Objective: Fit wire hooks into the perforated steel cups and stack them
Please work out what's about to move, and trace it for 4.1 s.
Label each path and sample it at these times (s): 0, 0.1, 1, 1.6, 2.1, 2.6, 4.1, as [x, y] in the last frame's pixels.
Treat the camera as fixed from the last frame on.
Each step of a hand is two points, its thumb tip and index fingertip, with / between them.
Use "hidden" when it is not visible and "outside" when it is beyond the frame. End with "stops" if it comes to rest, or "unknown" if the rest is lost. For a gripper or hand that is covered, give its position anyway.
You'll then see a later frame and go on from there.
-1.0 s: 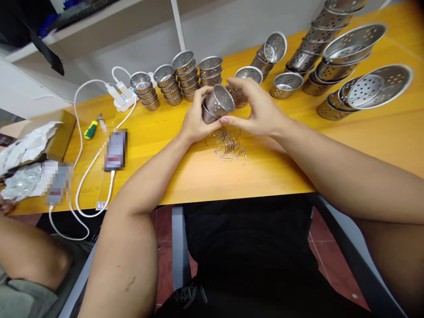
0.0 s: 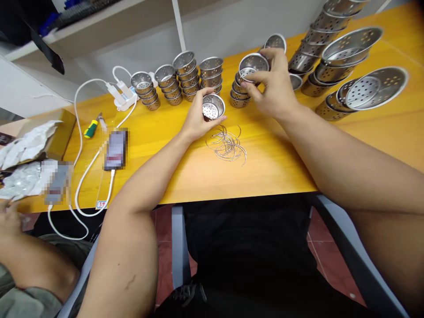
perforated steel cup: [253, 69] [252, 72] stops
perforated steel cup: [213, 108] [213, 108] [214, 108] [216, 110] [217, 110] [216, 109] [223, 104]
left hand: [221, 121]/[212, 90] [222, 121]/[212, 89] [221, 123]/[213, 91] [225, 126]/[220, 98] [224, 125]/[220, 98] [220, 125]/[218, 97] [223, 124]/[218, 87]
right hand: [238, 86]/[234, 84] [236, 90]/[234, 85] [235, 95]/[237, 73] [219, 126]/[212, 122] [217, 122]/[215, 115] [218, 122]/[219, 115] [215, 129]/[214, 89]

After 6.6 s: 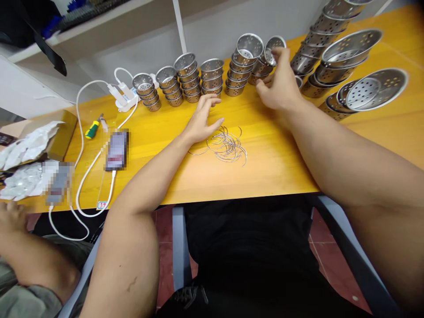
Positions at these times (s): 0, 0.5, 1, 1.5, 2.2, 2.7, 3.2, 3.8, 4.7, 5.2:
perforated steel cup: [274, 49] [277, 63] [262, 84] [228, 97] [222, 96] [217, 96] [221, 99] [219, 98] [205, 90] [241, 86]
perforated steel cup: [264, 64] [264, 70] [248, 90] [219, 105] hidden hidden hidden hidden [223, 106] [221, 107]
perforated steel cup: [256, 76] [256, 83] [241, 103] [217, 114] hidden hidden hidden hidden hidden hidden
left hand: [222, 120]/[221, 102] [222, 121]/[221, 104] [222, 123]/[220, 100] [225, 122]/[220, 91] [221, 116]/[217, 82] [220, 112]/[211, 79] [222, 115]/[219, 83] [218, 116]/[219, 84] [213, 106]/[197, 77] [226, 124]/[215, 83]
right hand: [256, 85]/[264, 55] [263, 82]/[264, 79] [250, 104]/[249, 103] [225, 118]/[216, 114] [219, 120]/[208, 111] [219, 116]/[213, 82] [216, 113]/[214, 95] [216, 116]/[221, 105] [218, 132]/[216, 124] [230, 104]/[236, 66]

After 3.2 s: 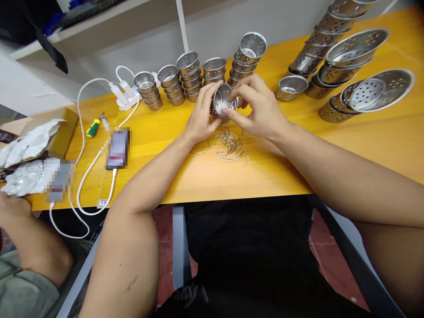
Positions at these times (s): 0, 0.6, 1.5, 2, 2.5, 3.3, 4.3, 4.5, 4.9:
perforated steel cup: [224, 98] [222, 97] [208, 89] [244, 85] [251, 101] stops
left hand: [223, 114]/[222, 82] [220, 115]/[221, 83] [215, 106]/[199, 76] [227, 124]/[217, 82] [227, 124]/[221, 96] [225, 122]/[221, 91] [223, 117]/[225, 86] [220, 114]/[225, 86] [221, 113]/[227, 87]
right hand: [218, 113]/[216, 94] [218, 116]/[223, 104] [220, 131]/[217, 124] [232, 104]/[239, 66] [236, 110]/[243, 84] [219, 124]/[214, 94] [220, 114]/[224, 106] [222, 108]/[231, 109] [221, 106]/[240, 117]

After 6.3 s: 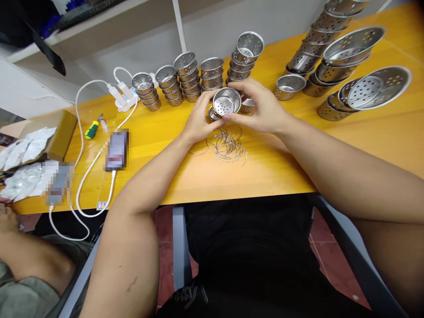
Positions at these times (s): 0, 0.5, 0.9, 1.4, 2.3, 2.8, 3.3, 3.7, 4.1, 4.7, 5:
perforated steel cup: [226, 102] [254, 89] [251, 92] stops
perforated steel cup: [215, 115] [220, 114] [217, 106] [221, 108] [222, 108] [222, 107] [213, 102] [225, 110] [266, 65] [256, 85] [257, 86]
left hand: [225, 121]/[221, 90] [225, 127]/[216, 95] [222, 120]/[215, 91] [227, 123]/[222, 96] [225, 119]/[226, 95] [225, 118]/[222, 93] [217, 114]/[208, 91] [226, 126]/[222, 96] [224, 121]/[221, 96] [222, 120]/[222, 101] [221, 119]/[220, 102]
right hand: [222, 119]/[219, 85] [245, 98]/[254, 89] [245, 95]/[252, 77] [216, 122]/[221, 119] [221, 113]/[240, 122] [222, 112]/[243, 121] [219, 143]/[224, 137] [217, 127]/[215, 96] [247, 82]/[260, 51] [246, 96]/[253, 73] [244, 98]/[254, 72]

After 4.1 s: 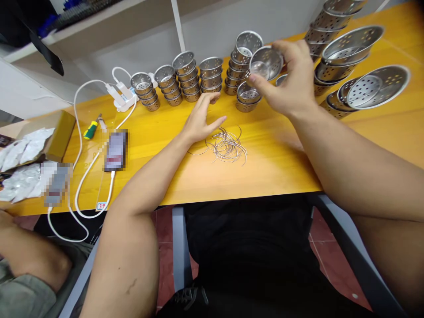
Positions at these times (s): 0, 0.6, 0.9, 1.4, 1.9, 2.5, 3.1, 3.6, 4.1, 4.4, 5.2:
perforated steel cup: [265, 64] [255, 85] stops
perforated steel cup: [282, 81] [281, 84] [280, 86] [280, 87] [284, 57] [219, 106] [218, 113] stops
left hand: [223, 120]/[220, 95] [221, 119]/[221, 100] [220, 119]/[220, 101] [220, 120]/[220, 102] [220, 120]/[221, 102] [221, 126]/[215, 88] [221, 132]/[217, 98] [223, 132]/[219, 102] [224, 127]/[220, 101] stops
right hand: [246, 82]/[259, 50] [245, 96]/[252, 72] [243, 97]/[253, 71] [276, 59]/[269, 76] [276, 51]/[277, 66] [214, 128]/[209, 113] [219, 131]/[215, 129] [218, 136]/[215, 128] [219, 129]/[218, 118] [220, 125]/[219, 116] [222, 126]/[223, 119]

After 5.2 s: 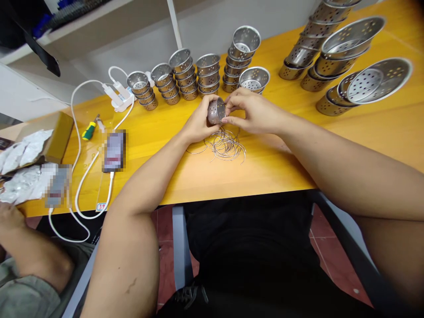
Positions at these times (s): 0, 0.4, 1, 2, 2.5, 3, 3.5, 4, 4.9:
perforated steel cup: [217, 111] [217, 111] [217, 111] [218, 108] [211, 100] [199, 93] [235, 87] [259, 70] [258, 73]
left hand: [224, 127]/[219, 100] [224, 128]/[220, 100] [224, 126]/[219, 100] [222, 123]/[218, 96] [217, 114]/[207, 87] [207, 103]/[197, 76] [223, 124]/[217, 85] [217, 115]/[213, 86] [216, 116]/[212, 88]
right hand: [220, 124]/[221, 118] [221, 124]/[225, 117] [218, 125]/[225, 118] [219, 122]/[217, 114] [221, 125]/[226, 118] [221, 147]/[224, 139] [225, 104]/[228, 68] [247, 87]/[256, 54] unknown

